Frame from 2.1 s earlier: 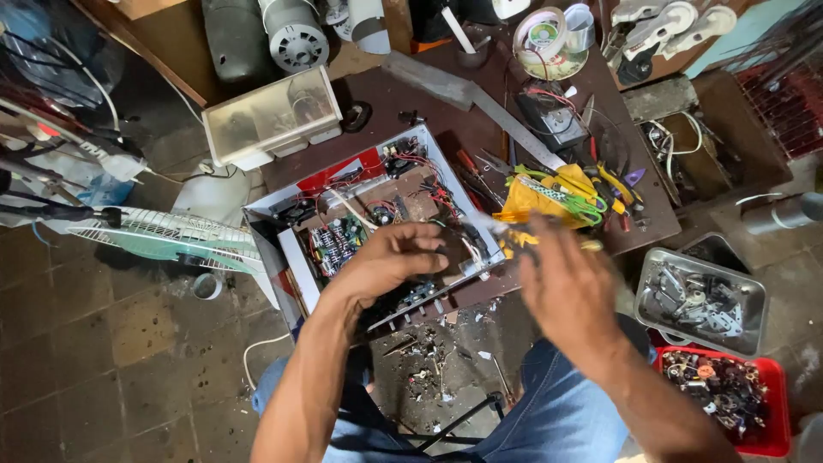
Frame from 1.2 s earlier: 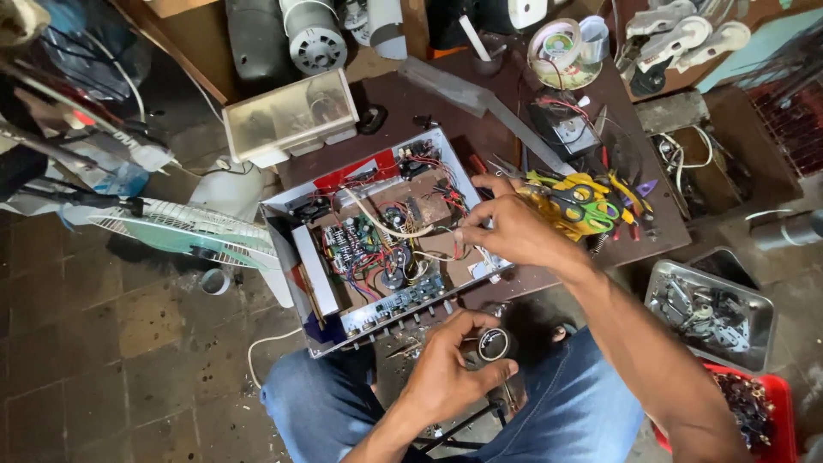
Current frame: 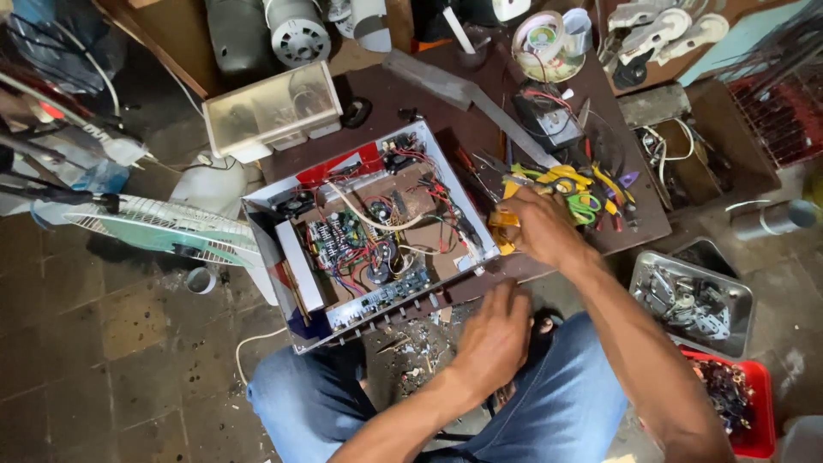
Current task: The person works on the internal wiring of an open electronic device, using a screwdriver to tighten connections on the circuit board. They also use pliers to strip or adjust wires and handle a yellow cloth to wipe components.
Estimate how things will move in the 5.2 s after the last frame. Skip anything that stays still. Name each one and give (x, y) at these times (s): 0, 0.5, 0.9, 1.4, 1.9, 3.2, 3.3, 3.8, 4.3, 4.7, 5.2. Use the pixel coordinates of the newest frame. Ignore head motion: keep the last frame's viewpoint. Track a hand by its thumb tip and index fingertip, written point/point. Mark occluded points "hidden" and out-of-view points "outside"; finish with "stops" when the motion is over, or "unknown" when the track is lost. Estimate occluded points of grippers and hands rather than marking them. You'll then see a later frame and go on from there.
orange lighter: (504, 219) (585, 177) (502, 251) (474, 215) (472, 216) (498, 199) (514, 192) (522, 190) (499, 195) (497, 184) (497, 182)
red and black wire bundle: (444, 212) (444, 212) (444, 212) (428, 208) (431, 207) (433, 212) (439, 211) (458, 211) (441, 202) (425, 194) (434, 186)
left hand: (507, 334)/(522, 304) (541, 222)/(531, 191) (446, 308)/(463, 298) (419, 235)/(422, 226) (426, 215)/(421, 199) (425, 224)/(436, 206) (437, 226)/(444, 206) (463, 228)/(450, 229) (426, 230)/(422, 214) (398, 214)/(418, 202) (412, 194)/(414, 193)
right hand: (518, 226)/(500, 207) (578, 190)/(594, 156) (490, 258)/(492, 226) (481, 230)/(461, 215) (469, 237)/(456, 216) (496, 213)/(477, 181) (506, 208)/(493, 176) (509, 204)/(507, 174) (494, 207)/(494, 188) (481, 179)/(482, 167) (500, 169)/(499, 161)

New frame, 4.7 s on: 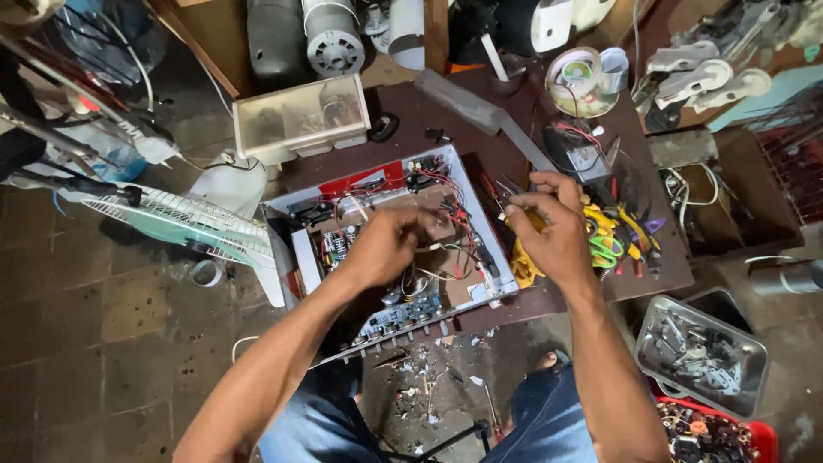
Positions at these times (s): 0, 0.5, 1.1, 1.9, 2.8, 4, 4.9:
left hand: (423, 236)/(445, 227) (436, 214)/(437, 213) (433, 216)/(442, 207) (440, 216)/(452, 208) (450, 223)/(446, 198) (452, 217)/(445, 208) (452, 218)/(451, 205)
right hand: (511, 210)/(513, 197) (531, 202)/(532, 193) (515, 211)/(516, 200) (476, 219)/(466, 212) (465, 219)/(467, 212) (466, 213)/(465, 213) (468, 222)/(467, 211)

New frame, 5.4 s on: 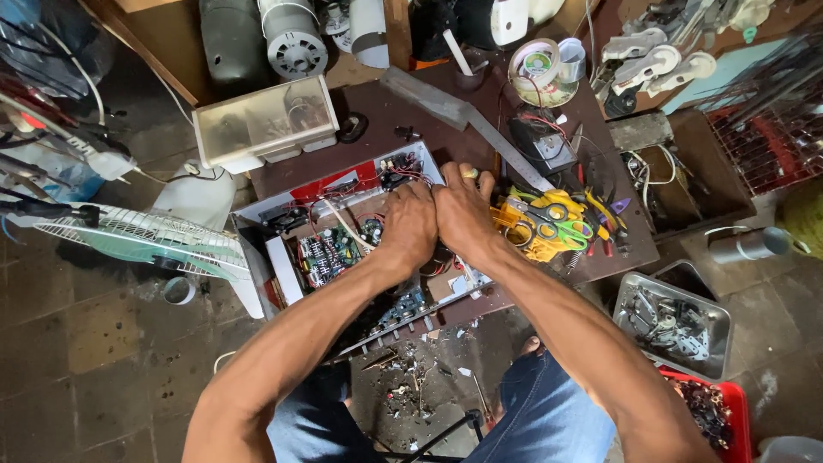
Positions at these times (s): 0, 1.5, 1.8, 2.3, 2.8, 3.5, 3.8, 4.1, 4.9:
gray-handled scissors: (543, 219) (543, 219) (543, 219) (543, 219) (543, 219) (543, 219) (543, 219) (555, 229) (542, 195)
green-handled scissors: (570, 230) (570, 230) (570, 230) (570, 230) (570, 230) (570, 230) (570, 230) (565, 230) (555, 194)
left hand: (425, 220)/(422, 205) (418, 216)/(418, 203) (422, 209)/(425, 208) (432, 201)/(433, 193) (429, 218)/(427, 214) (413, 192)/(408, 184) (369, 232)/(368, 213) (246, 245)/(238, 247) (569, 337)/(568, 324)
right hand: (438, 212)/(438, 212) (504, 207)/(497, 201) (500, 207)/(496, 200) (564, 196)/(561, 185) (579, 230)/(571, 221) (623, 205)/(626, 197) (572, 227)/(590, 201) (551, 248)/(573, 207) (555, 214)/(574, 182)

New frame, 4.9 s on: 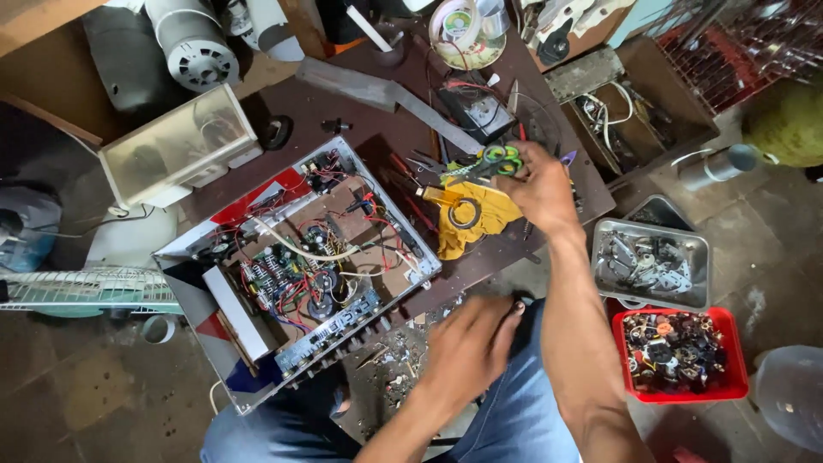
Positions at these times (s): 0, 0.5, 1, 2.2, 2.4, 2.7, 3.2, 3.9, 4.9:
yellow cloth: (473, 216) (465, 209) (509, 190) (153, 127) (176, 133) (171, 146) stops
gray-handled scissors: (484, 165) (482, 195) stops
green-handled scissors: (502, 159) (483, 165) stops
cream utility knife: hidden hidden hidden (504, 182) (510, 186) (519, 208) (445, 219) (359, 210) (374, 202)
red and black wire bundle: (370, 210) (370, 210) (370, 210) (370, 210) (370, 210) (370, 210) (379, 214) (361, 208) (349, 205)
left hand: (513, 318)/(511, 304) (494, 270)/(487, 227) (496, 267)/(474, 234) (164, 152)/(129, 128) (199, 177)/(135, 135) (267, 193)/(288, 175) (364, 212)/(374, 203) (346, 197)/(356, 191) (326, 219)/(341, 193)
right hand: (493, 185)/(508, 147) (498, 215)/(484, 204) (565, 171)/(563, 169) (505, 195)/(505, 171) (519, 214)/(514, 181) (528, 222)/(527, 205) (459, 245)/(456, 226) (360, 223)/(363, 212) (382, 215)/(388, 212)

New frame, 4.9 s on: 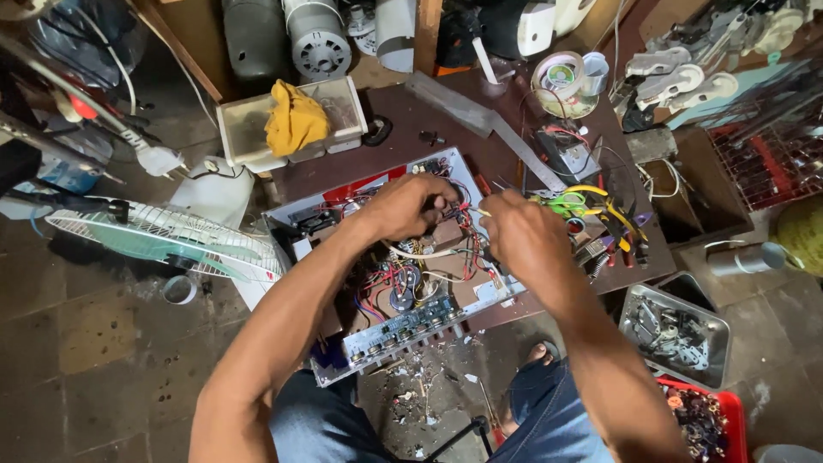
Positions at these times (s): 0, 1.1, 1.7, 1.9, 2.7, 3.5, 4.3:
cream utility knife: (484, 213) (463, 219) (460, 216) (457, 218) (458, 210) stops
left hand: (437, 218)/(456, 199) (442, 213)/(439, 211) (446, 215)/(442, 210) (447, 212)/(440, 209) (439, 209)/(443, 199) stops
right hand: (490, 227)/(493, 226) (476, 244)/(465, 240) (471, 232)/(469, 233) stops

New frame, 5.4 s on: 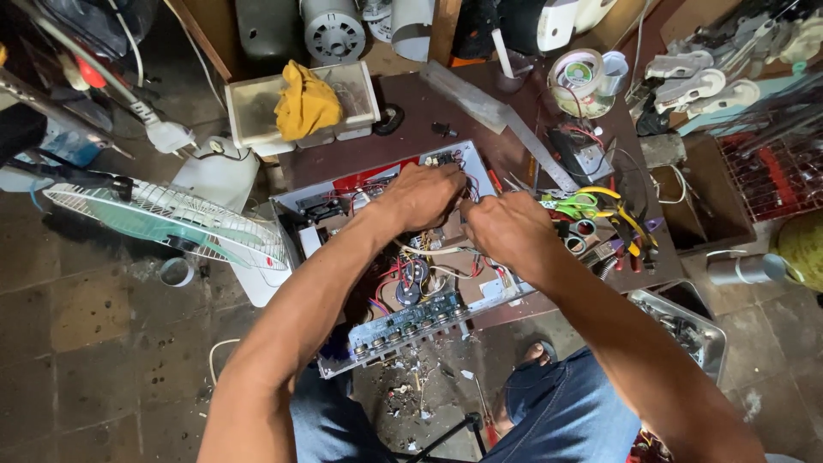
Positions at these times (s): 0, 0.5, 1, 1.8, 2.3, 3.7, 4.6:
red and black wire bundle: (463, 197) (463, 197) (464, 193) (464, 199) (466, 198) (461, 202) (473, 216)
left hand: (444, 206)/(455, 195) (440, 210)/(451, 198) (449, 210)/(452, 199) (457, 209)/(454, 197) (447, 211)/(451, 199) (439, 211)/(452, 197) (453, 226)/(461, 216)
right hand: (470, 227)/(482, 229) (467, 227)/(485, 231) (474, 231)/(479, 222) (488, 221)/(489, 219) (483, 219)/(486, 221) (472, 232)/(483, 230) (489, 221)/(487, 208)

